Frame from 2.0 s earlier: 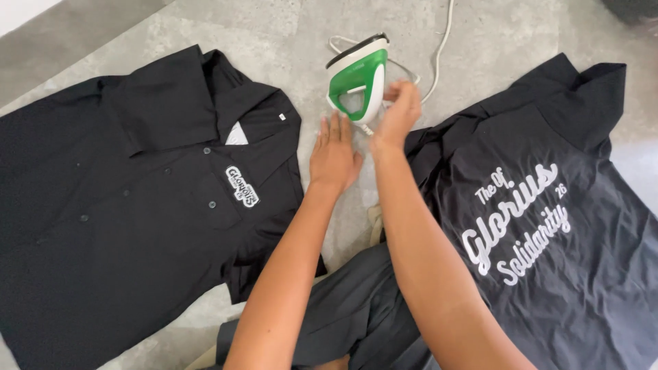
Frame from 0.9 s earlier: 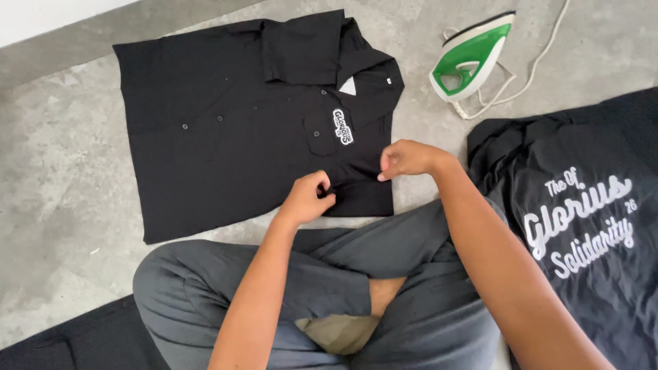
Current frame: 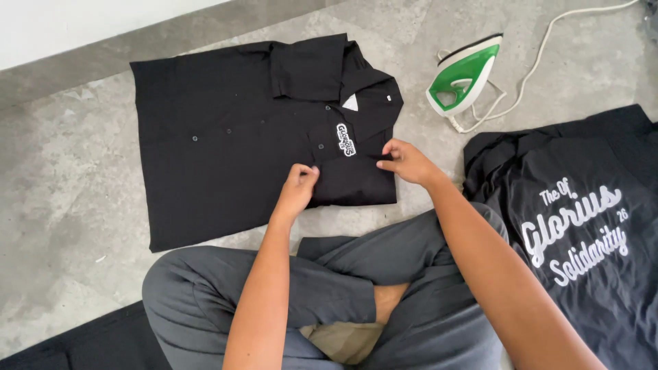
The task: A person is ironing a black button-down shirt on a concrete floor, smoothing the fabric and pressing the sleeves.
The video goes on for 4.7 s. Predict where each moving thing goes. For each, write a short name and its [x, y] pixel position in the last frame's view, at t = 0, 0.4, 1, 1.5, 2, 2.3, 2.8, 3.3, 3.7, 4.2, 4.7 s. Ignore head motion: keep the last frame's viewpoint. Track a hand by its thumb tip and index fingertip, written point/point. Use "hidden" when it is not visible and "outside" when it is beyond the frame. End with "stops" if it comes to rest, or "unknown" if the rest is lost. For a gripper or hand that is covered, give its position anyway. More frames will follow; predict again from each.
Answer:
black button-down shirt with chest patches: [263, 127] [265, 119] [263, 122] [261, 121] [267, 126] [274, 128] [268, 128] [271, 128] [301, 110] [307, 109] [289, 111]
left hand: [316, 170]/[313, 174] [324, 181]/[313, 171] [333, 189]/[321, 182] [335, 197]/[326, 174] [326, 197]/[322, 175] [319, 204]/[320, 194] [319, 210]/[333, 184] [317, 201]/[332, 173] [341, 204]/[322, 178] [301, 166]/[278, 155] [313, 190]/[289, 147]
right hand: [381, 165]/[385, 155] [379, 165]/[378, 167] [388, 120]/[397, 112] [380, 109]/[389, 118] [390, 126]/[399, 135] [398, 148]/[424, 145] [359, 65]/[379, 46] [363, 68]/[367, 63] [407, 104]/[420, 98] [392, 160]/[398, 158] [375, 93]/[388, 97]

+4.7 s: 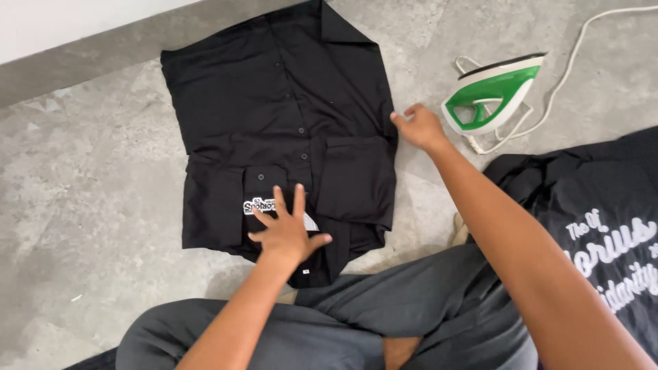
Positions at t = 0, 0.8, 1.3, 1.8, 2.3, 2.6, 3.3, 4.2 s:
black button-down shirt with chest patches: [294, 132] [304, 145] [286, 147] [287, 146] [289, 142] [286, 145] [284, 137] [286, 127]
left hand: [326, 239]/[297, 188] [238, 220]/[251, 187] [231, 194]/[205, 179] [231, 200]/[193, 175] [231, 192]/[203, 168] [229, 191]/[208, 167] [222, 188]/[200, 162] [217, 187]/[197, 164]
right hand: [393, 116]/[407, 118] [393, 216]/[398, 223] [407, 170]/[405, 163] [404, 161]/[407, 145] [386, 156]/[387, 141] [366, 160]/[370, 137] [327, 155]/[328, 130] [312, 156]/[318, 133]

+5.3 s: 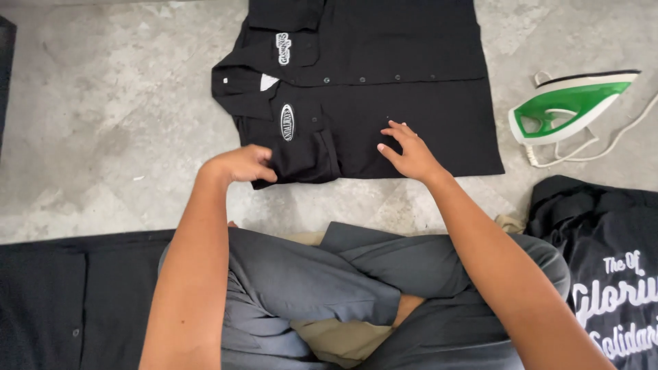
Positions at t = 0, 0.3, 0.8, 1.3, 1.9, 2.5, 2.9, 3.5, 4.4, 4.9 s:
left hand: [275, 181]/[278, 169] [260, 221]/[259, 207] [277, 145]/[261, 120] [276, 127]/[264, 102] [268, 130]/[265, 130] [269, 130]/[262, 119] [271, 137]/[256, 105] [270, 142]/[257, 103] [262, 184]/[272, 126] [270, 184]/[247, 131]
right hand: [382, 149]/[383, 134] [374, 150]/[374, 140] [375, 113]/[386, 93] [373, 96]/[387, 75] [301, 184]/[300, 169] [325, 157]/[327, 156] [351, 120]/[363, 103] [325, 121]/[334, 93] [312, 166]/[312, 136] [316, 165]/[316, 135]

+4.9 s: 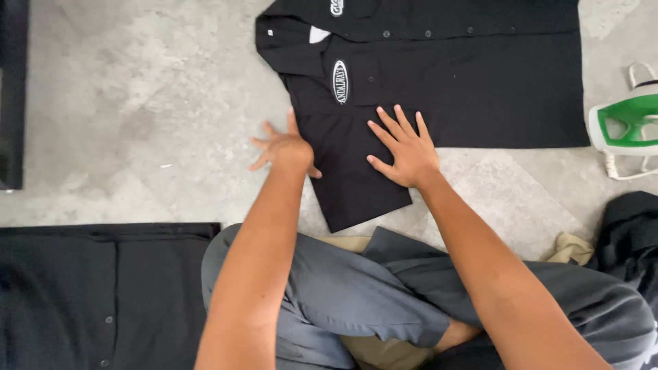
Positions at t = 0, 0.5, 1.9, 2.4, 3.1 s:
left hand: [316, 178]/[289, 115] [314, 196]/[280, 134] [339, 176]/[315, 122] [351, 190]/[324, 120] [356, 202]/[337, 132]
right hand: [370, 161]/[370, 124] [366, 156]/[367, 121] [372, 150]/[374, 113] [373, 178]/[373, 142] [415, 190]/[412, 167]

